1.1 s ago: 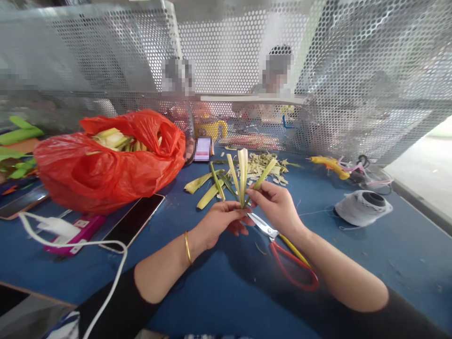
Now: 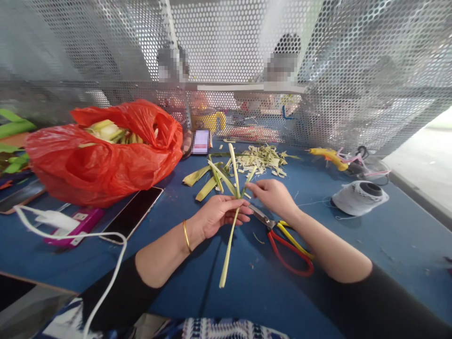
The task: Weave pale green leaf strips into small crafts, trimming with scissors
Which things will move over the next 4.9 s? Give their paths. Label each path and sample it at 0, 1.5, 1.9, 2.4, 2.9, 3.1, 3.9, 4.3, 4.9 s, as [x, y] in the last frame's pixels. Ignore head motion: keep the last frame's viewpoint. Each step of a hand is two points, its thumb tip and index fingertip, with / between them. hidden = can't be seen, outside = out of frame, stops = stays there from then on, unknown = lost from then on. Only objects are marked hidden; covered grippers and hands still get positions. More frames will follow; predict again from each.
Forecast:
pale green woven leaf strips: [239, 199] [238, 200] [238, 201] [237, 201] [222, 187] [219, 187] [232, 194] [226, 188] [242, 200]
left hand: [246, 201]/[249, 206] [241, 196]/[243, 202] [246, 203]/[244, 208] [253, 209]/[249, 215] [225, 185]/[229, 187] [223, 184]/[226, 184] [235, 188]/[238, 190] [228, 185]/[231, 186] [250, 198]/[245, 195]
right hand: [242, 183]/[255, 197] [239, 184]/[245, 192] [244, 183]/[253, 198] [237, 198]/[243, 197] [230, 212]/[225, 219] [221, 228]/[225, 226] [232, 187]/[241, 202] [240, 198]/[231, 197] [246, 187]/[250, 200]

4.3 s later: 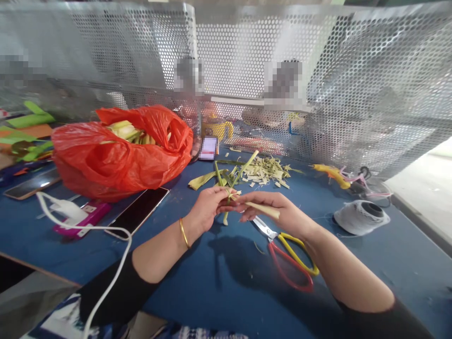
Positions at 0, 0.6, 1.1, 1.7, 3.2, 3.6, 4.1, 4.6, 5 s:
pale green woven leaf strips: [232, 195] [246, 208] [247, 204] [240, 200] [240, 200] [244, 207] [250, 212] [251, 219] [250, 215]
left hand: [233, 192]/[236, 193] [254, 206]/[249, 204] [256, 213]/[245, 199] [242, 199]/[237, 196] [240, 201]/[234, 197] [242, 210]/[244, 205] [252, 220]/[258, 217] [256, 226]/[257, 224] [250, 220]/[254, 209]
right hand: [246, 206]/[236, 204] [251, 196]/[254, 209] [251, 197]/[259, 210] [249, 203]/[246, 200] [242, 200]/[250, 211] [239, 198]/[244, 202] [255, 188]/[259, 196] [246, 197]/[253, 202] [245, 201]/[251, 204]

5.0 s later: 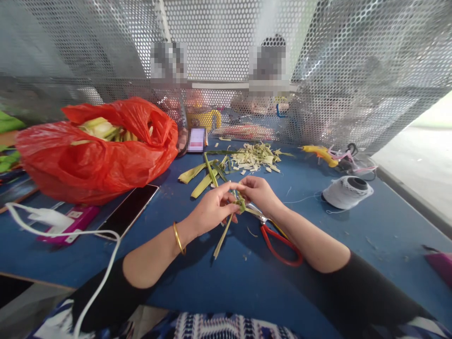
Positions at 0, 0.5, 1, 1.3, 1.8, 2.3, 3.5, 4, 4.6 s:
pale green woven leaf strips: [240, 202] [242, 212] [241, 208] [242, 205] [233, 194] [232, 190] [223, 180] [225, 185] [224, 190]
left hand: [239, 207]/[244, 196] [240, 218]/[253, 213] [247, 206]/[251, 210] [250, 206]/[244, 202] [237, 195]/[236, 197] [236, 186]/[231, 193] [224, 177]/[231, 180] [231, 183]/[230, 194] [230, 180]/[234, 189]
right hand: [235, 189]/[240, 191] [241, 180]/[246, 186] [249, 169]/[253, 176] [252, 163]/[256, 170] [241, 184]/[238, 178] [238, 177]/[240, 182] [238, 171]/[243, 178] [241, 170]/[245, 180] [245, 174]/[243, 174]

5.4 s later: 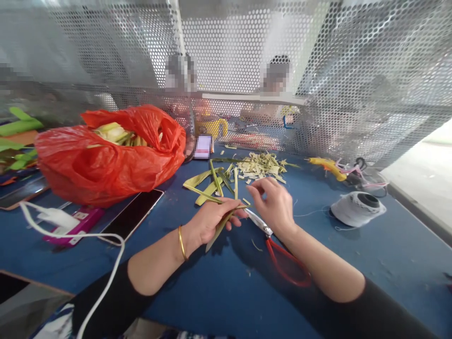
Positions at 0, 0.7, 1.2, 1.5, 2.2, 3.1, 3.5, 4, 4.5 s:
pale green woven leaf strips: [235, 206] [233, 199] [228, 194] [231, 194] [232, 197] [232, 204] [242, 215] [234, 200] [250, 212]
left hand: [242, 202]/[243, 207] [238, 205]/[242, 198] [236, 198]/[237, 192] [235, 196]/[236, 195] [233, 190]/[235, 199] [244, 229]/[245, 239] [253, 219]/[250, 229] [239, 195]/[236, 202] [251, 209]/[252, 218]
right hand: [248, 188]/[251, 199] [230, 228]/[233, 234] [234, 211]/[228, 204] [238, 201]/[239, 208] [245, 201]/[245, 208] [234, 205]/[235, 213] [244, 191]/[245, 198] [239, 206]/[247, 214] [243, 200]/[254, 211]

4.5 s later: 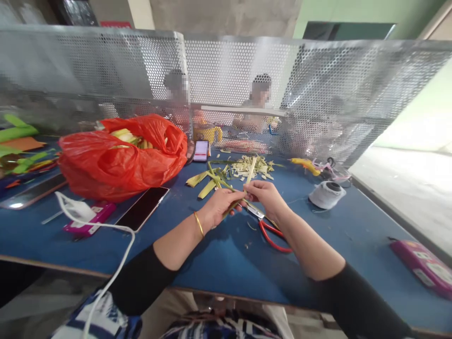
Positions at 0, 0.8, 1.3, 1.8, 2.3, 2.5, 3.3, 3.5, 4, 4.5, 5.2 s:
pale green woven leaf strips: [246, 195] [241, 194] [246, 191] [247, 193] [242, 194] [237, 193] [236, 193] [246, 207] [234, 194] [235, 192] [240, 196]
left hand: [246, 194]/[247, 200] [244, 196]/[245, 189] [238, 196]/[238, 190] [240, 198]/[240, 194] [243, 192]/[244, 190] [239, 189]/[239, 188] [241, 194]/[245, 193] [252, 212]/[252, 216] [237, 190]/[241, 190] [238, 191]/[242, 184] [245, 195]/[246, 191]
right hand: [240, 184]/[248, 194] [246, 193]/[242, 189] [248, 192]/[247, 195] [251, 192]/[247, 196] [251, 190]/[249, 190] [241, 196]/[244, 204] [246, 195]/[246, 206] [246, 193]/[247, 197] [243, 200]/[242, 204] [245, 200]/[244, 205] [241, 202]/[238, 206]

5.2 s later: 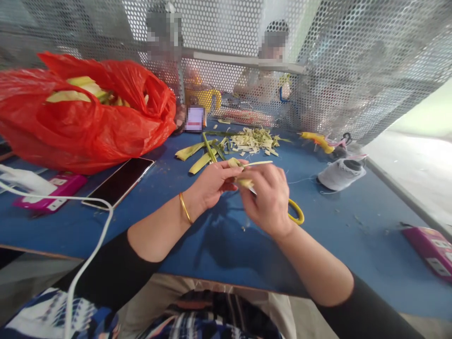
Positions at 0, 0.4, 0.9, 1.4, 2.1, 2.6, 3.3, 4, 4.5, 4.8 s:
pale green woven leaf strips: [240, 171] [248, 174] [234, 169] [249, 173] [241, 172] [244, 174] [245, 173] [247, 189] [255, 193] [258, 203]
left hand: [247, 170]/[248, 165] [252, 174]/[250, 169] [243, 170]/[240, 165] [261, 183]/[252, 184] [244, 171]/[239, 171] [248, 174]/[243, 176] [248, 178]/[245, 175] [246, 192]/[249, 196] [251, 197]/[247, 206] [249, 207]/[252, 217]
right hand: [242, 179]/[238, 183] [253, 167]/[256, 174] [240, 179]/[233, 181] [253, 172]/[256, 180] [277, 163]/[269, 160] [264, 157]/[258, 159] [256, 175]/[257, 180] [245, 178]/[247, 184] [256, 172]/[259, 179] [252, 176]/[257, 182]

